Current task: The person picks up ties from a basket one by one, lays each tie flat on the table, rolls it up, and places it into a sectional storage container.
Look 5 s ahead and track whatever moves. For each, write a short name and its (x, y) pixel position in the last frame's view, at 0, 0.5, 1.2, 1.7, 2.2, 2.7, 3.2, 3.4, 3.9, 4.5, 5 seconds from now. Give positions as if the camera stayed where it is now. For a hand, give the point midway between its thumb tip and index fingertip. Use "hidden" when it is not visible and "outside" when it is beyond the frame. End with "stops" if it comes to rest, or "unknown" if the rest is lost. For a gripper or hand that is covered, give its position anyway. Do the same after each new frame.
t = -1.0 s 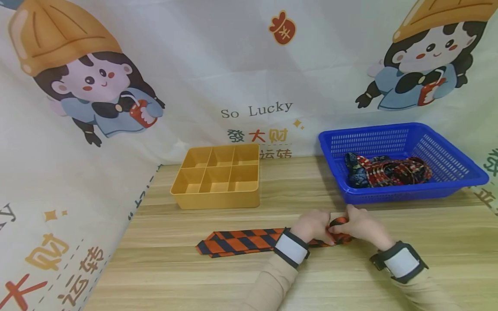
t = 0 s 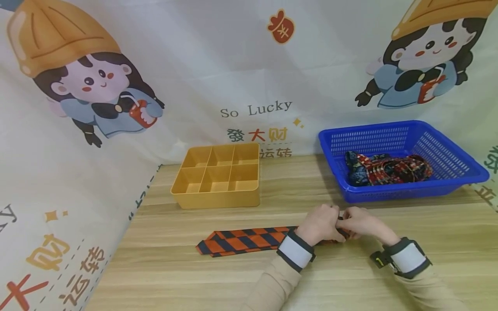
orange and navy striped tie: (270, 238) (271, 239) (272, 240) (312, 239) (306, 237) (307, 235) (308, 237) (277, 237) (274, 238) (301, 238) (312, 233)
left hand: (328, 226) (327, 223) (325, 225) (298, 231) (296, 227) (297, 225) (314, 220) (329, 220) (322, 221) (259, 236) (270, 230)
right hand: (328, 222) (326, 221) (326, 221) (324, 221) (328, 219) (334, 216) (327, 216) (328, 215) (324, 220) (333, 216) (350, 213)

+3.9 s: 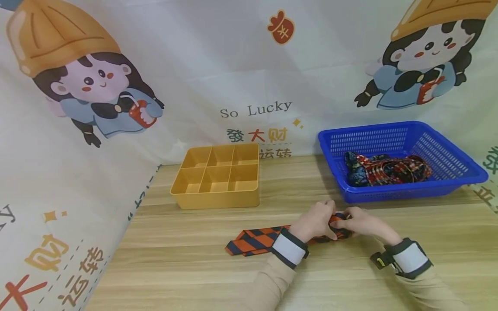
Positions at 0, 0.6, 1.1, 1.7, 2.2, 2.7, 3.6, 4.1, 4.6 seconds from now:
orange and navy striped tie: (274, 238) (300, 239) (312, 234) (306, 235) (306, 234) (301, 236) stops
left hand: (321, 221) (258, 237) (269, 230) stops
right hand: (324, 220) (333, 216) (349, 214) (333, 214) (330, 214) (320, 215) (317, 214) (315, 215) (308, 219)

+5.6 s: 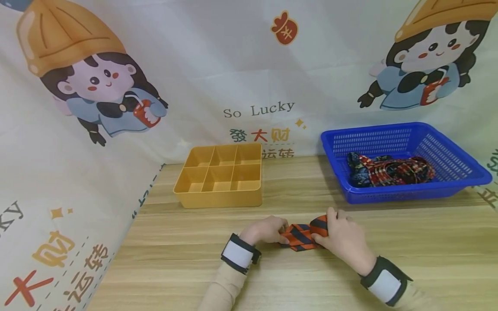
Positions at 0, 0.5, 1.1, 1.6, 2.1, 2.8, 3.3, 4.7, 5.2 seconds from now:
orange and navy striped tie: (305, 235) (307, 235) (306, 235) (309, 232) (301, 219) (301, 226) (297, 225) (200, 179) (195, 184)
left hand: (280, 232) (280, 232) (282, 233) (297, 232) (289, 223) (291, 223) (285, 218) (198, 176) (228, 181)
right hand: (311, 222) (310, 222) (303, 224) (299, 229) (291, 240) (315, 205) (353, 190) stops

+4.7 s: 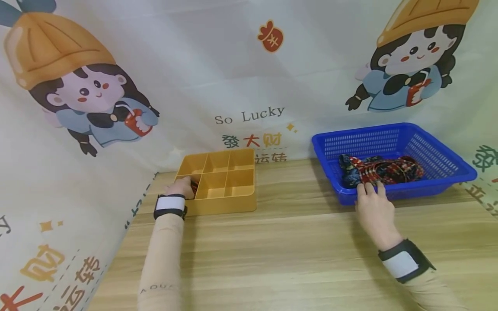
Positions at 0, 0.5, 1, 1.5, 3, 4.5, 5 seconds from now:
red multicolored plaid tie: (387, 170) (387, 170) (387, 170) (368, 170) (335, 202) (317, 195) (306, 242)
left hand: (191, 182) (221, 186) (224, 192) (224, 192) (289, 219) (236, 198) (273, 226)
right hand: (347, 189) (346, 190) (355, 160) (362, 163) (284, 216) (392, 182) (353, 193)

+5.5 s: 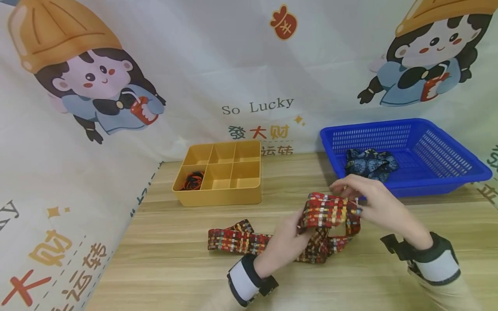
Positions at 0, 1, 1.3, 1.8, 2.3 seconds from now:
red multicolored plaid tie: (323, 225) (290, 225) (299, 230) (295, 239) (321, 226)
left hand: (306, 215) (258, 180) (288, 198) (301, 209) (296, 227)
right hand: (326, 191) (329, 192) (301, 198) (293, 202) (325, 180)

